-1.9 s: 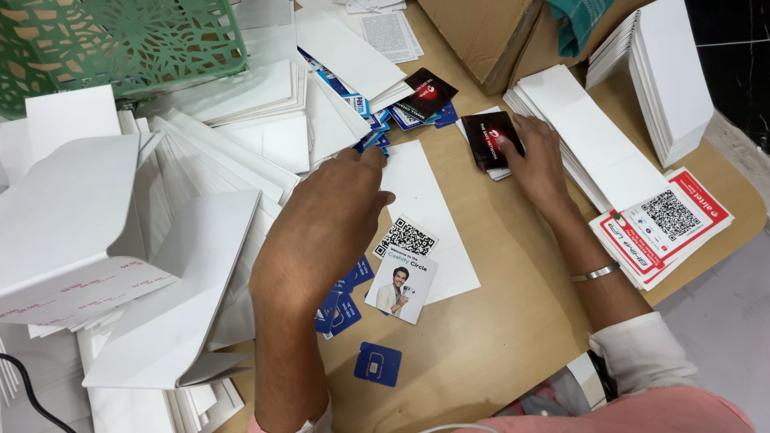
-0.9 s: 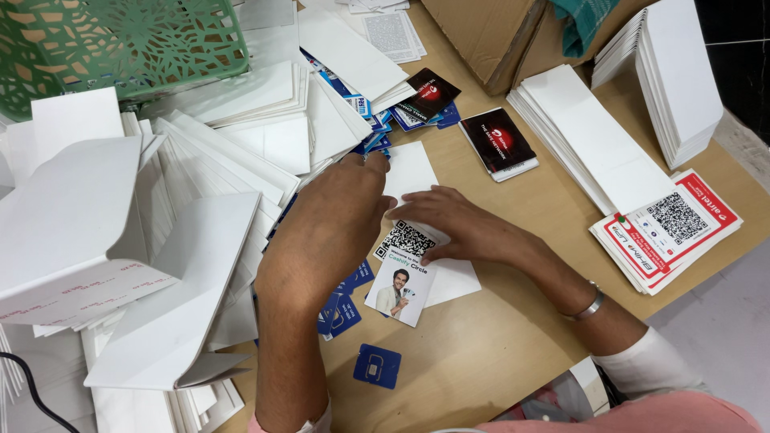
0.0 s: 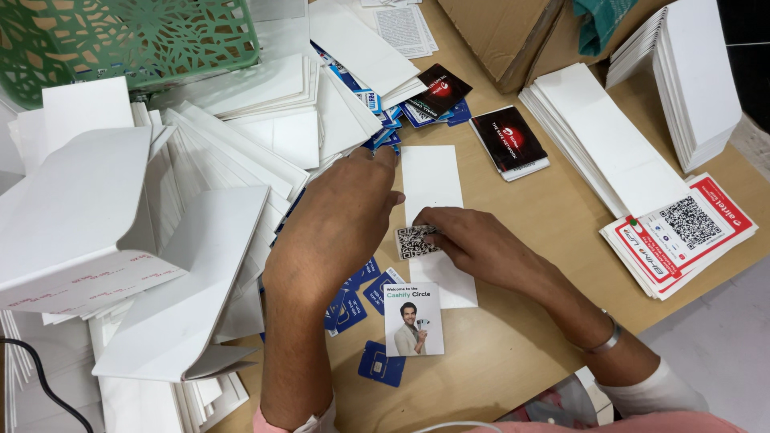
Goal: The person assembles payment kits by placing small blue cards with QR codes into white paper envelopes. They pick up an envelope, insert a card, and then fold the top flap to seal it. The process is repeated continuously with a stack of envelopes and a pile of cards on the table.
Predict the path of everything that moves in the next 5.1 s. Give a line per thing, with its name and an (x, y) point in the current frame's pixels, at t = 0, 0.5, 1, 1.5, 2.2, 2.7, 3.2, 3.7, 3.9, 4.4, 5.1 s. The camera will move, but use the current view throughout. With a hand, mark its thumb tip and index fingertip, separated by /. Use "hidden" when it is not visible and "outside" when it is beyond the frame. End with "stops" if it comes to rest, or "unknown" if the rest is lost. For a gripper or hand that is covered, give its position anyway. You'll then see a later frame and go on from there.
white QR code card: (417, 242) (398, 318) (396, 322) (427, 245) (523, 134) (510, 129) (513, 121) stops
Cashify Circle card: (413, 319) (413, 319) (405, 347) (434, 254) (524, 161) (521, 154) hidden hidden hidden hidden hidden
black Airtel card: (440, 89) (440, 89) (440, 89) (440, 89) (440, 89) (440, 89) (437, 71) (416, 109) (421, 153) (425, 188) (457, 156)
left hand: (399, 198)/(379, 176) (397, 198)/(381, 182) (395, 195)/(378, 181) (395, 192)/(379, 176) (395, 194)/(374, 175) (387, 192)/(369, 171) (386, 191)/(369, 171) (382, 189)/(365, 171) (381, 188)/(365, 169) (389, 191)/(369, 174) (375, 187)/(358, 171)
right hand: (431, 243)/(421, 229) (413, 331)/(377, 261) (418, 347)/(388, 282) (458, 243)/(443, 225) (535, 131)/(507, 107) (517, 124)/(490, 116) (428, 135)/(427, 81) (436, 126)/(422, 111) (447, 177)/(425, 164) (417, 211)/(437, 152) (445, 187)/(463, 127)

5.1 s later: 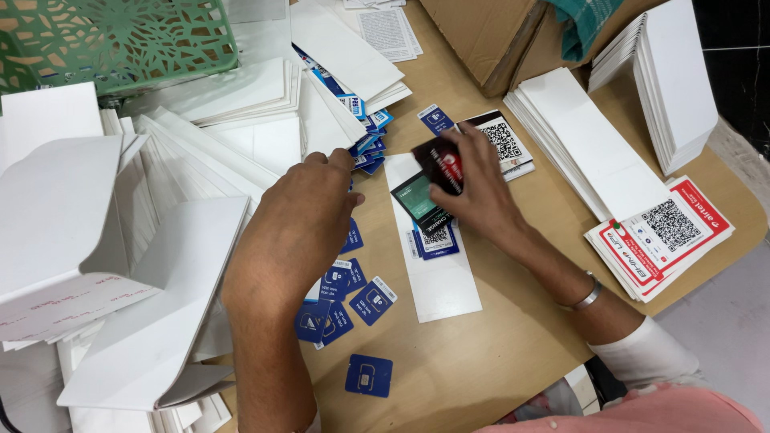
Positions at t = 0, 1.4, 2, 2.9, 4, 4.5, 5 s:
stack of black Airtel cards: (505, 147) (505, 147) (505, 147) (483, 140) (473, 123) (464, 121) (458, 107)
black Airtel card: (443, 164) (494, 142) hidden hidden hidden hidden hidden
green and black card: (420, 200) (418, 197) (485, 134) (484, 132) (475, 122) (468, 120) (462, 106)
right hand: (431, 195)/(448, 134) (415, 223)/(435, 167) (472, 156)/(506, 108) (465, 158)/(509, 116) (464, 150)/(500, 110) (458, 150)/(492, 107) (449, 134)/(491, 85)

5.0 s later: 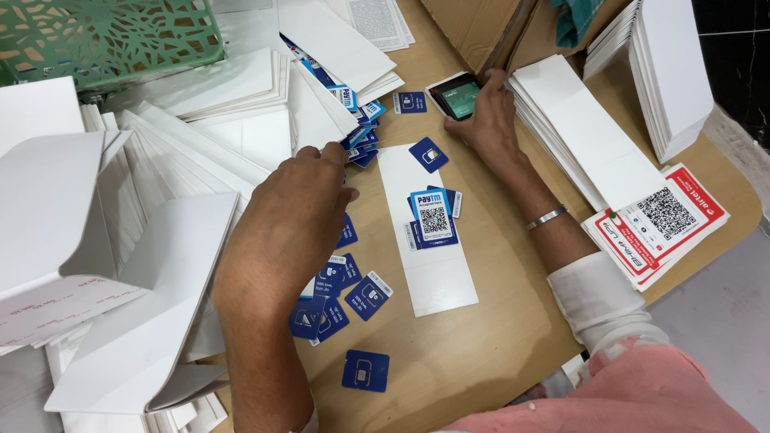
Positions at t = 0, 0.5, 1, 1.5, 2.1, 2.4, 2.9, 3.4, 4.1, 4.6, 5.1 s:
stack of black Airtel cards: (455, 99) (461, 102) (461, 106) (451, 94) (444, 79) (444, 79) (444, 79) (444, 79) (444, 79) hidden hidden
green and black card: (458, 97) (463, 101) (463, 101) (453, 91) (442, 75) stops
blue SIM card with barcode: (410, 102) (410, 102) (410, 102) (410, 102) (405, 101) (385, 146) (388, 189) stops
bundle of white envelopes: (338, 46) (338, 46) (338, 46) (338, 46) (338, 46) (338, 46) (321, 30) (338, 28) outside (216, 36) (300, 47)
left hand: (353, 195)/(333, 179) (351, 195)/(332, 176) (352, 194)/(333, 178) (349, 198)/(333, 178) (348, 192)/(328, 175) (331, 190)/(314, 178) (324, 190)/(307, 179) (295, 153)/(283, 128) (296, 94)/(188, 29) (287, 99)/outside (388, 184)/(303, 5)
right hand: (445, 126)/(488, 76) (446, 135)/(494, 80) (486, 137)/(470, 112) (474, 120)/(458, 102) (404, 135)/(401, 116) (386, 179)/(387, 167) (320, 86)/(355, 31) (355, 83)/(387, 40) (360, 40)/outside (372, 187)/(282, 104) (391, 174)/(406, 119)

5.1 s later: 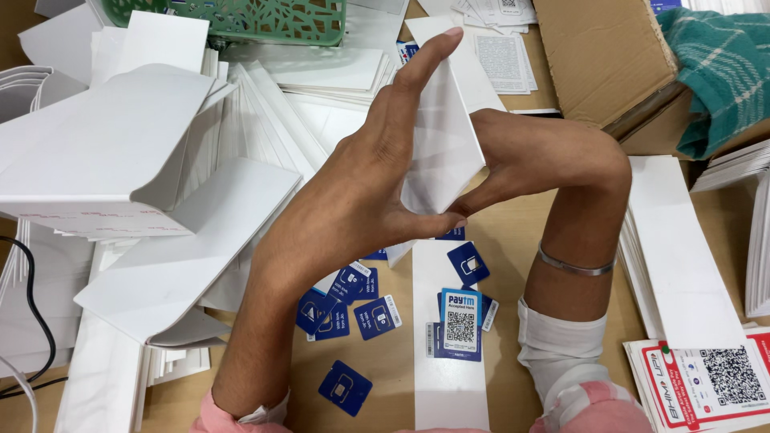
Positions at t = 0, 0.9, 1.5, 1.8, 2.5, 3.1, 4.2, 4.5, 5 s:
bundle of white envelopes: (439, 144) (299, 105) hidden (453, 171) hidden hidden (739, 263) (731, 251) (739, 249)
left hand: (456, 234)/(443, 42) (362, 117)/outside (478, 238)/(479, 95) (476, 241)/(480, 92) (411, 134)/outside (379, 102)/outside (437, 152)/(445, 80) (441, 168)/(449, 107) (436, 168)/(446, 111)
right hand: (460, 215)/(497, 163) (438, 260)/(386, 108) (488, 200)/(464, 157) (487, 199)/(488, 153) (461, 252)/(420, 93) (572, 248)/(592, 153) (663, 301)/(717, 264) (637, 267)/(695, 231) (604, 247)/(664, 205)

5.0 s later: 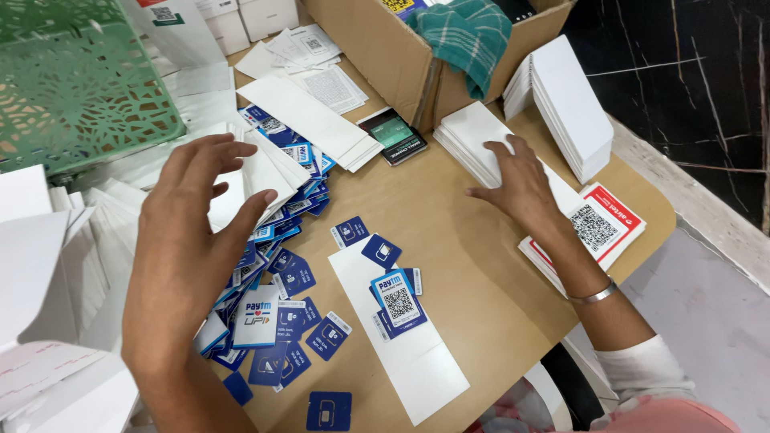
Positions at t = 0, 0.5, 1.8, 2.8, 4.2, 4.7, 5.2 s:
bundle of white envelopes: (503, 154) (476, 157) stops
bundle of white envelopes: (309, 120) (293, 109) (264, 115) (310, 139) (267, 166) (194, 156) (191, 125)
left hand: (271, 194)/(254, 147) (275, 198)/(255, 154) (314, 207)/(251, 105) (382, 245)/(300, 121) (363, 226)/(263, 121) (199, 138)/(139, 95) (183, 132)/(46, 104)
right hand: (469, 196)/(490, 146) (336, 180)/(339, 130) (369, 163)/(335, 80) (373, 194)/(306, 70) (298, 171)/(257, 90) (306, 231)/(246, 119) (292, 196)/(213, 60)

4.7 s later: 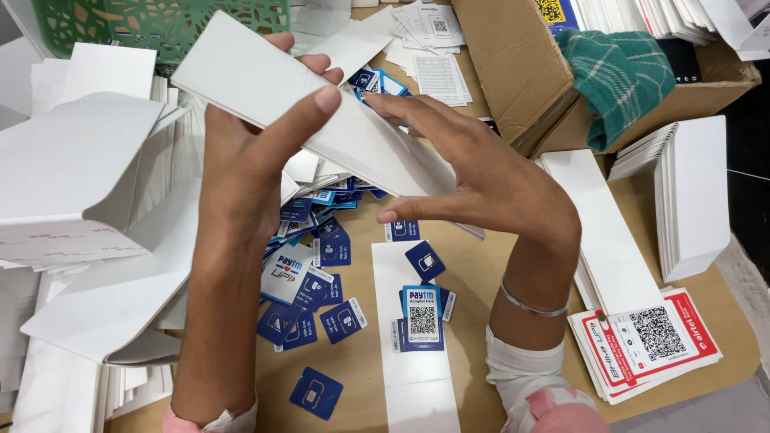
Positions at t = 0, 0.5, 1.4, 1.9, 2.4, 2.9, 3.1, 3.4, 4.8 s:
blue Paytm QR card: (421, 316) (421, 316) (421, 316) (421, 316) (421, 316) (421, 316) (421, 316) (421, 316) (440, 240)
blue SIM card with barcode: (402, 336) (402, 336) (402, 336) (402, 336) (402, 336) (402, 336) (402, 336) (402, 336) (429, 331)
bundle of white envelopes: (325, 124) (321, 92) (399, 105) (443, 100) (569, 210) (617, 223) (615, 218) (611, 216) (628, 235)
left hand: (328, 104)/(284, 40) (312, 89)/(205, 22) (492, 194)/(498, 128) (551, 251)/(575, 196) (461, 192)/(469, 137) (434, 186)/(440, 142) (428, 186)/(434, 140) (421, 186)/(426, 139) (394, 162)/(393, 115)
right hand: (384, 225)/(371, 96) (379, 183)/(375, 33) (392, 103)/(382, 60) (427, 149)/(440, 56) (543, 250)/(566, 175) (586, 255)/(634, 220) (574, 244)/(623, 209) (564, 236)/(614, 201) (426, 331)/(416, 241)

